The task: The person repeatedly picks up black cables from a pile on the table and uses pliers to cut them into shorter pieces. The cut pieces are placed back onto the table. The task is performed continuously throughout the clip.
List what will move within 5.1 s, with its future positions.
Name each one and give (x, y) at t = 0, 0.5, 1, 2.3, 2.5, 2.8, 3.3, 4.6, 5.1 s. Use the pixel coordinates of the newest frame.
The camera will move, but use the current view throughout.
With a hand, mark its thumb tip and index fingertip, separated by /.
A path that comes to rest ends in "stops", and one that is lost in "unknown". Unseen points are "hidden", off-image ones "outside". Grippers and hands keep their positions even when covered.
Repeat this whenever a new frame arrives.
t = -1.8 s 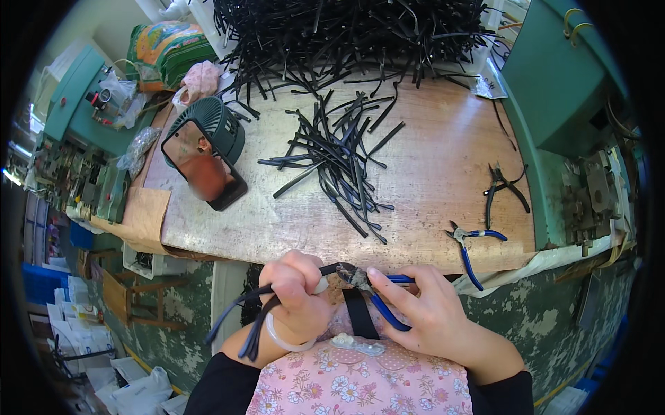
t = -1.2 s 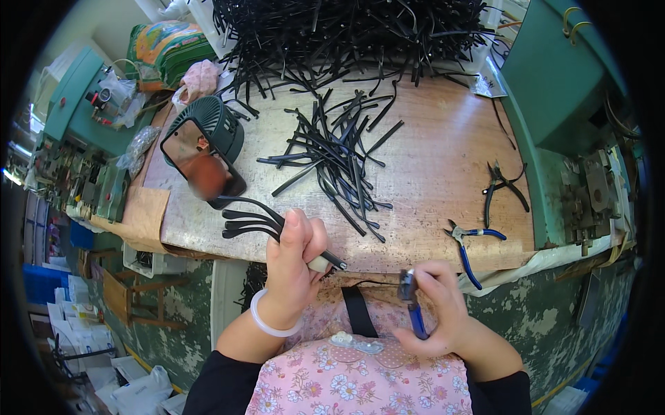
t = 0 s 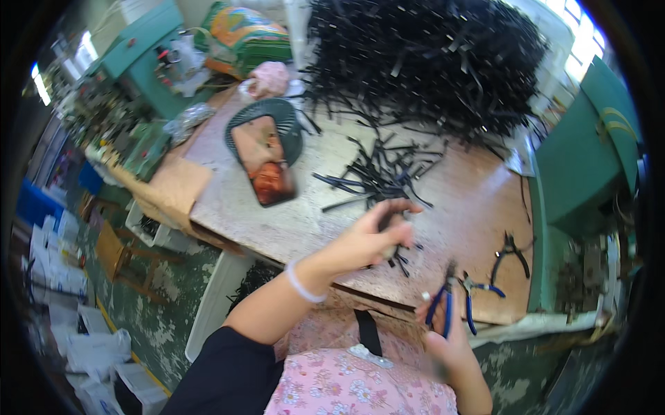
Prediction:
blue-handled cutting pliers: (445, 296) (394, 310) (396, 310) (392, 307) (392, 308) (393, 309) (406, 315) (393, 311) (419, 308)
bunch of black cable-like plastic pieces: (389, 223) (350, 245) (319, 270) (336, 246) (329, 253) (327, 256) (393, 216) (317, 303) (322, 247)
left hand: (408, 217)/(410, 218) (371, 232)/(353, 268) (342, 252)/(344, 279) (349, 227)/(362, 247) (348, 233)/(359, 250) (349, 234)/(364, 233) (394, 220)/(408, 213) (328, 294)/(343, 300) (336, 225)/(343, 265)
right hand: (419, 336)/(434, 284) (402, 341)/(395, 300) (405, 341)/(396, 302) (392, 335)/(393, 295) (391, 336)/(394, 296) (392, 338)/(395, 297) (396, 347)/(407, 304) (396, 345)/(395, 298) (397, 346)/(411, 290)

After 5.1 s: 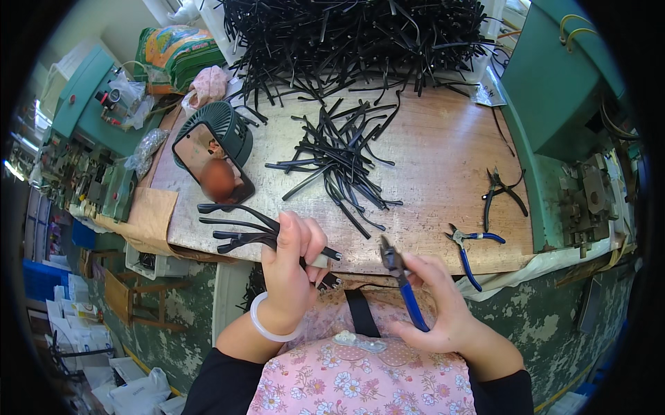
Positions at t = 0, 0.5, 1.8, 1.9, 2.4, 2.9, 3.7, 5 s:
blue-handled cutting pliers: (402, 280) (375, 294) (379, 290) (379, 291) (383, 286) (416, 284) (387, 281) (385, 288)
bunch of black cable-like plastic pieces: (272, 238) (339, 213) (293, 218) (293, 219) (271, 304) (269, 235) (284, 190) (266, 288)
left hand: (280, 212)/(302, 252) (333, 218)/(351, 205) (308, 195)/(303, 243) (309, 196)/(303, 244) (255, 291)/(300, 301) (267, 203)/(289, 249) (299, 188)/(291, 187) (267, 263)/(297, 286)
right hand: (389, 325)/(387, 263) (388, 324)/(372, 281) (396, 320)/(376, 280) (398, 319)/(376, 280) (397, 318)/(379, 275) (400, 324)/(395, 266) (397, 312)/(386, 267) (401, 321)/(382, 277)

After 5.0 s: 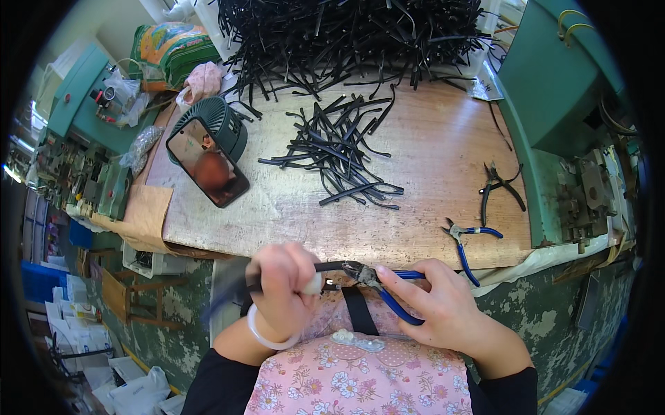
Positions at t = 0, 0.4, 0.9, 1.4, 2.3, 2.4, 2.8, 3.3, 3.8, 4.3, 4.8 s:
blue-handled cutting pliers: (381, 283) (388, 281) (381, 271) (373, 289) (375, 279) (374, 280) (379, 279) (377, 275) (376, 271) (389, 269) (385, 268)
bunch of black cable-like plastic pieces: (260, 283) (265, 237) (266, 222) (294, 209) (291, 213) (292, 214) (265, 269) (271, 244) (278, 206) (299, 135) (292, 209)
left hand: (260, 258)/(291, 281) (269, 205)/(290, 250) (266, 192)/(285, 237) (320, 196)/(326, 198) (314, 194)/(307, 233) (316, 196)/(309, 239) (275, 241)/(292, 264) (286, 210)/(298, 247) (286, 175)/(306, 176) (314, 148)/(314, 129) (310, 198)/(312, 233)
right hand: (397, 316)/(378, 272) (395, 317)/(387, 264) (394, 306)/(385, 258) (388, 319)/(371, 275) (389, 308)/(372, 267) (390, 309)/(370, 269) (395, 312)/(375, 269) (391, 311)/(373, 267) (387, 301)/(373, 256) (393, 303)/(387, 256) (394, 303)/(382, 257)

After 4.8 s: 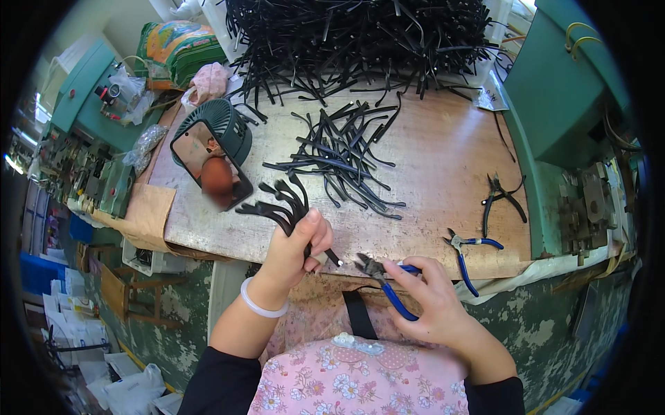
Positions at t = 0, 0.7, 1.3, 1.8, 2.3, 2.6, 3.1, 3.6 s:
blue-handled cutting pliers: (386, 278) (380, 294) (378, 296) (379, 302) (378, 296) (372, 303) (379, 301) (384, 285)
bunch of black cable-like plastic pieces: (294, 218) (256, 282) (258, 276) (260, 238) (267, 246) (338, 166) (322, 179) (291, 220)
left hand: (313, 207)/(314, 242) (263, 280)/(294, 285) (255, 268)/(294, 282) (255, 225)/(284, 267) (260, 233)/(291, 260) (335, 188)/(338, 177) (315, 193)/(319, 176) (313, 211)/(317, 217)
right hand: (393, 313)/(383, 267) (396, 325)/(375, 284) (395, 326)/(373, 286) (396, 332)/(375, 292) (395, 327)/(373, 291) (386, 331)/(371, 290) (388, 330)/(377, 288) (390, 319)/(383, 273)

